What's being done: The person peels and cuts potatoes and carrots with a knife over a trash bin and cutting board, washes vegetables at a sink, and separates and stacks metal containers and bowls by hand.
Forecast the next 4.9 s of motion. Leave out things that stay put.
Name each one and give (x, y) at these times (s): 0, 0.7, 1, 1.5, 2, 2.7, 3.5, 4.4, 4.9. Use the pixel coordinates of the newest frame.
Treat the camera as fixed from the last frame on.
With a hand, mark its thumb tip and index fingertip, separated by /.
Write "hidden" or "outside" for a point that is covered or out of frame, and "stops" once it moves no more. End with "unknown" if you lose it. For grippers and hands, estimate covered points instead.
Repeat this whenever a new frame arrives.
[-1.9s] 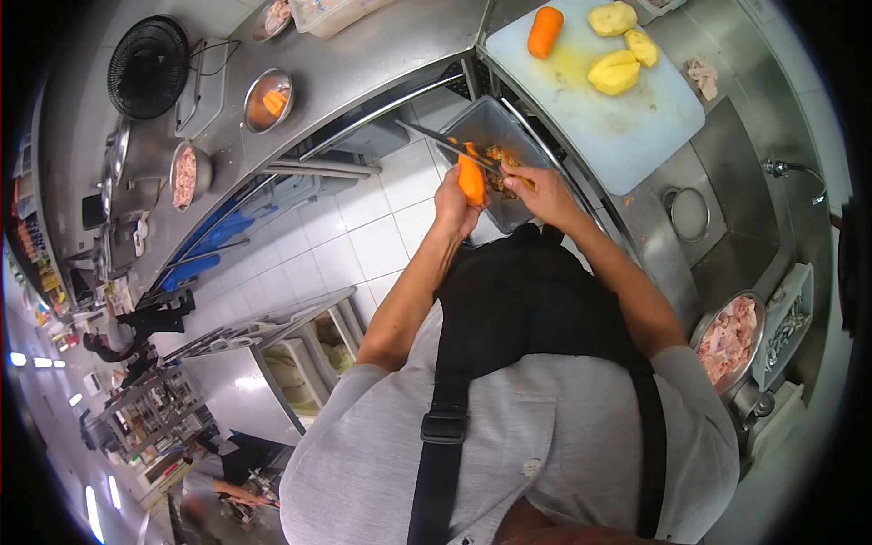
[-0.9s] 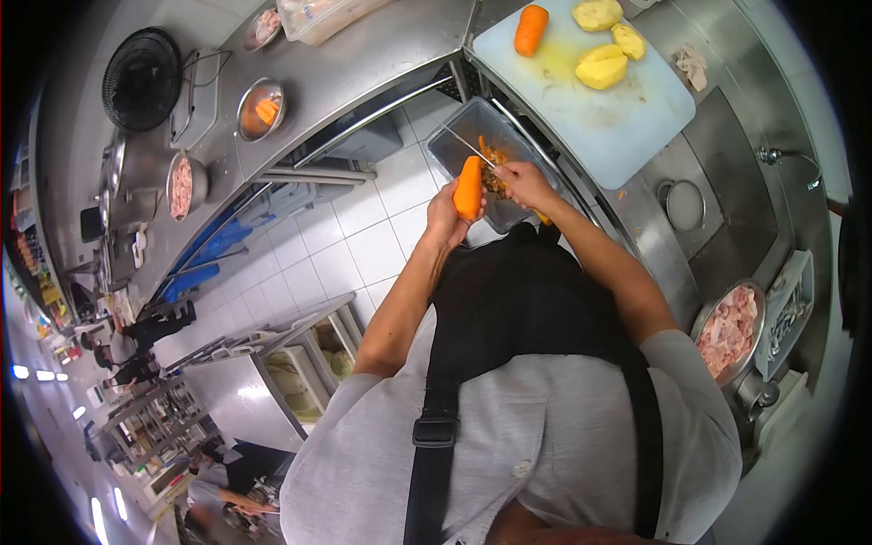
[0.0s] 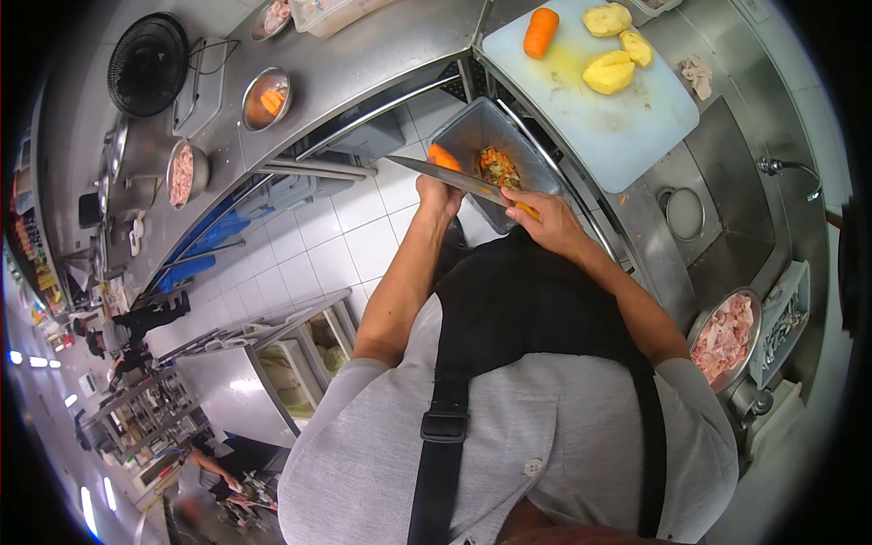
tapered orange carrot: (446, 162) (449, 165) (450, 169) (454, 173) (441, 165) (450, 169) (451, 177) (458, 180) (448, 165)
left hand: (428, 153)/(447, 153) (437, 160)/(451, 163) (437, 164)/(455, 166) (438, 166)/(459, 169) (425, 159)/(443, 160) (437, 165)/(456, 166) (435, 171)/(455, 176) (444, 171)/(465, 176) (436, 159)/(450, 157)
right hand: (511, 211)/(506, 190) (510, 208)/(504, 193) (505, 202)/(500, 186) (507, 195)/(505, 182) (521, 218)/(514, 199) (509, 208)/(503, 192) (510, 207)/(506, 193) (503, 194)/(503, 187) (517, 216)/(512, 198)

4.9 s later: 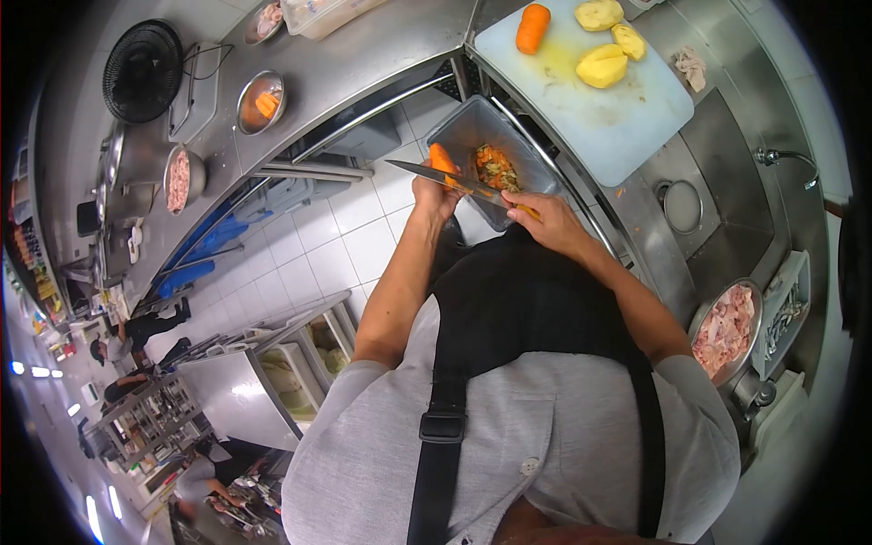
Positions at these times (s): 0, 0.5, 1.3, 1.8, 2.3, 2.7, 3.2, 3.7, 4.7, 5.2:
tapered orange carrot: (443, 163) (455, 169) (452, 171) (458, 181) (439, 167) (441, 162) (445, 167) (455, 185) (436, 172) (458, 191)
yellow-handled kitchen knife: (465, 184) (457, 169) (464, 160) (463, 161) (453, 175) (460, 181) (454, 171) (460, 156) (450, 184) (446, 158)
left hand: (431, 158)/(445, 155) (441, 164)/(459, 165) (437, 163)/(459, 170) (444, 173)/(466, 179) (424, 159)/(444, 161) (424, 156)/(443, 153) (431, 161)/(452, 163) (441, 176)/(464, 182) (426, 168)/(439, 166) (442, 179)/(463, 185)
right hand: (513, 212)/(508, 194) (503, 196)/(498, 181) (507, 188)/(506, 176) (502, 186)/(501, 176) (499, 203)/(495, 188) (508, 208)/(502, 191) (503, 196)/(497, 179) (498, 182)/(497, 172) (496, 206)/(490, 188) (483, 181)/(479, 169)

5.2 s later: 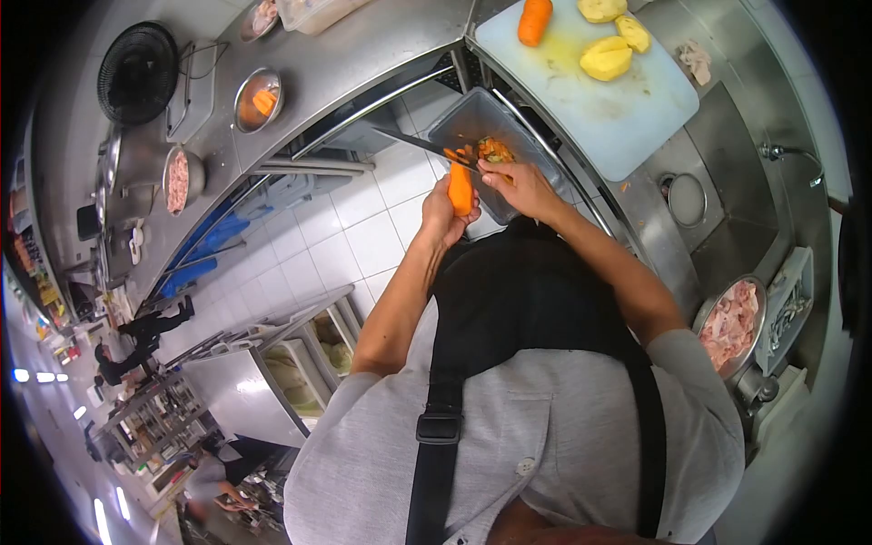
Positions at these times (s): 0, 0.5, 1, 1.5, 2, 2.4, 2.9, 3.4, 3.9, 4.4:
tapered orange carrot: (461, 187) (504, 149) (567, 26) stops
thick orange carrot: (534, 20) (534, 20) (539, 11) (501, 58) (441, 184) (440, 185) (468, 163) (462, 155) (460, 156) (470, 169)
yellow-handled kitchen knife: (448, 154) (508, 166) (526, 163) (527, 163) (537, 201) (576, 227) (492, 155) (486, 186) (487, 185) (473, 171)
left hand: (445, 175)/(466, 181) (499, 150)/(510, 131) (550, 16)/outside (508, 45)/(493, 41) (434, 176)/(420, 175) (432, 176)/(435, 177) (457, 160)/(480, 162) (443, 143)/(468, 147) (444, 148)/(464, 147) (453, 158)/(478, 166)
right hand: (486, 177)/(482, 164) (520, 180)/(519, 162) (544, 197)/(541, 180) (537, 192)/(545, 174) (540, 204)/(536, 211) (589, 245)/(589, 242) (533, 200)/(527, 179) (538, 219)/(532, 195) (534, 218)/(529, 194) (517, 201)/(510, 183)

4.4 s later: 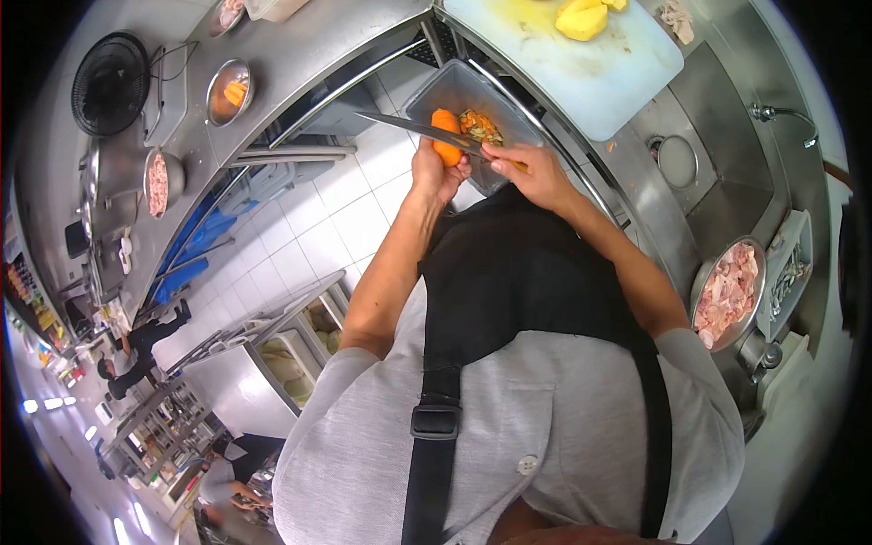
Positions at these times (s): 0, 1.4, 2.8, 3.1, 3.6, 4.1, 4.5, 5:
thick orange carrot: (447, 138) (433, 145) (421, 135) (433, 146) (423, 140) (447, 159) (429, 140) (428, 138)
yellow-handled kitchen knife: (447, 138) (444, 132) (430, 149) (432, 139) (432, 143) (459, 128) (429, 139) (432, 143)
left hand: (427, 128)/(454, 133) (418, 135)/(439, 143) (404, 128)/(422, 126) (415, 136)/(437, 137) (405, 132)/(429, 132) (428, 150)/(455, 154) (410, 129)/(433, 130) (413, 128)/(432, 128)
right hand: (496, 165)/(488, 147) (492, 158)/(486, 145) (488, 173)/(476, 150) (472, 159)/(463, 143) (483, 165)/(476, 152) (471, 136)/(470, 134) (474, 160)/(468, 146) (479, 164)/(473, 147)

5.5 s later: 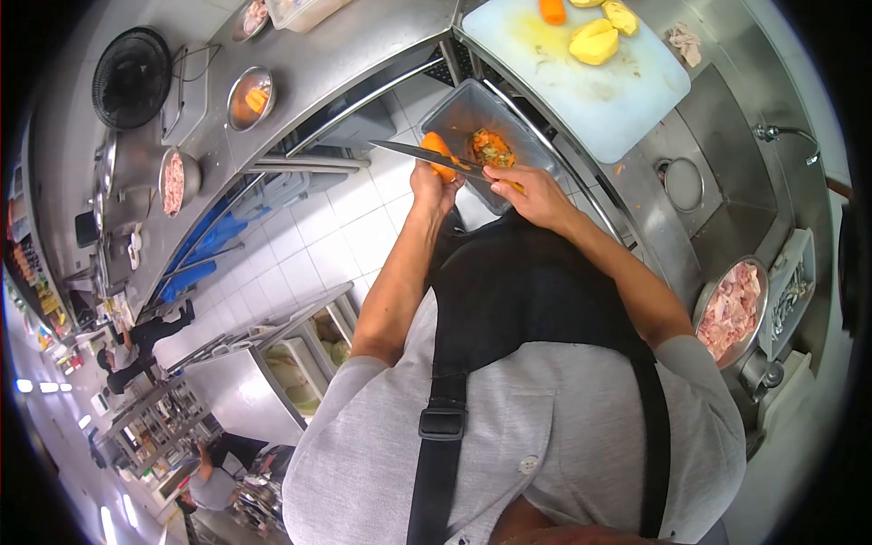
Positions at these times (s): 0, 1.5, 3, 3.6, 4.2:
thick orange carrot: (439, 155) (444, 155) (457, 165) (446, 158) (443, 163)
yellow-handled kitchen knife: (448, 162) (442, 152) (447, 134) (459, 144) (455, 153)
left hand: (421, 147)/(441, 146) (427, 145)/(447, 145) (440, 153)/(463, 157) (433, 149)/(446, 137) (425, 151)/(446, 152)
right hand: (497, 185)/(490, 170) (492, 177)/(485, 164) (490, 155)/(486, 145) (504, 171)/(500, 157) (497, 177)/(493, 164)

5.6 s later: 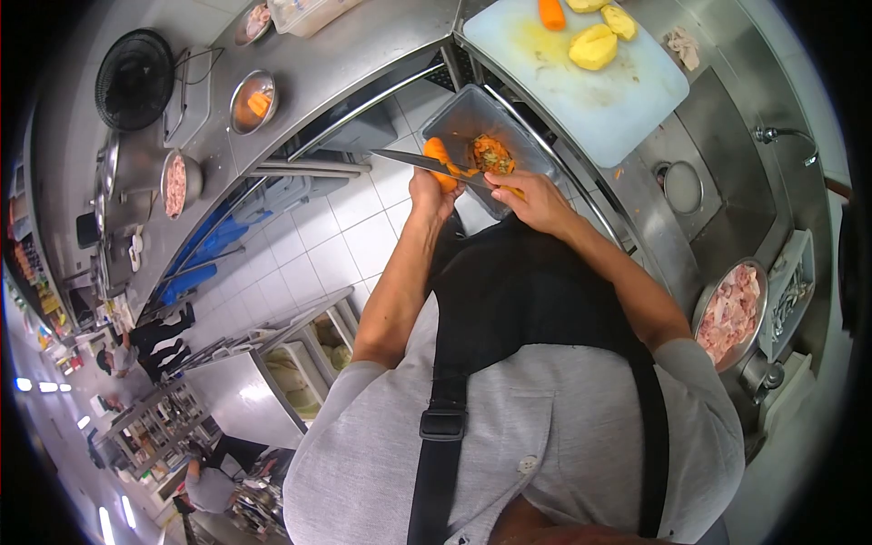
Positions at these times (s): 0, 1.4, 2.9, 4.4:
thick orange carrot: (440, 163) (457, 177) (451, 161) (459, 158)
yellow-handled kitchen knife: (450, 169) (467, 155) (454, 163) (451, 145)
left hand: (423, 154)/(441, 154) (442, 166)/(463, 167) (433, 152)/(453, 153) (441, 146)/(462, 147)
right hand: (498, 193)/(492, 177) (489, 176)/(488, 169) (498, 188)/(495, 174) (496, 172)/(492, 160)

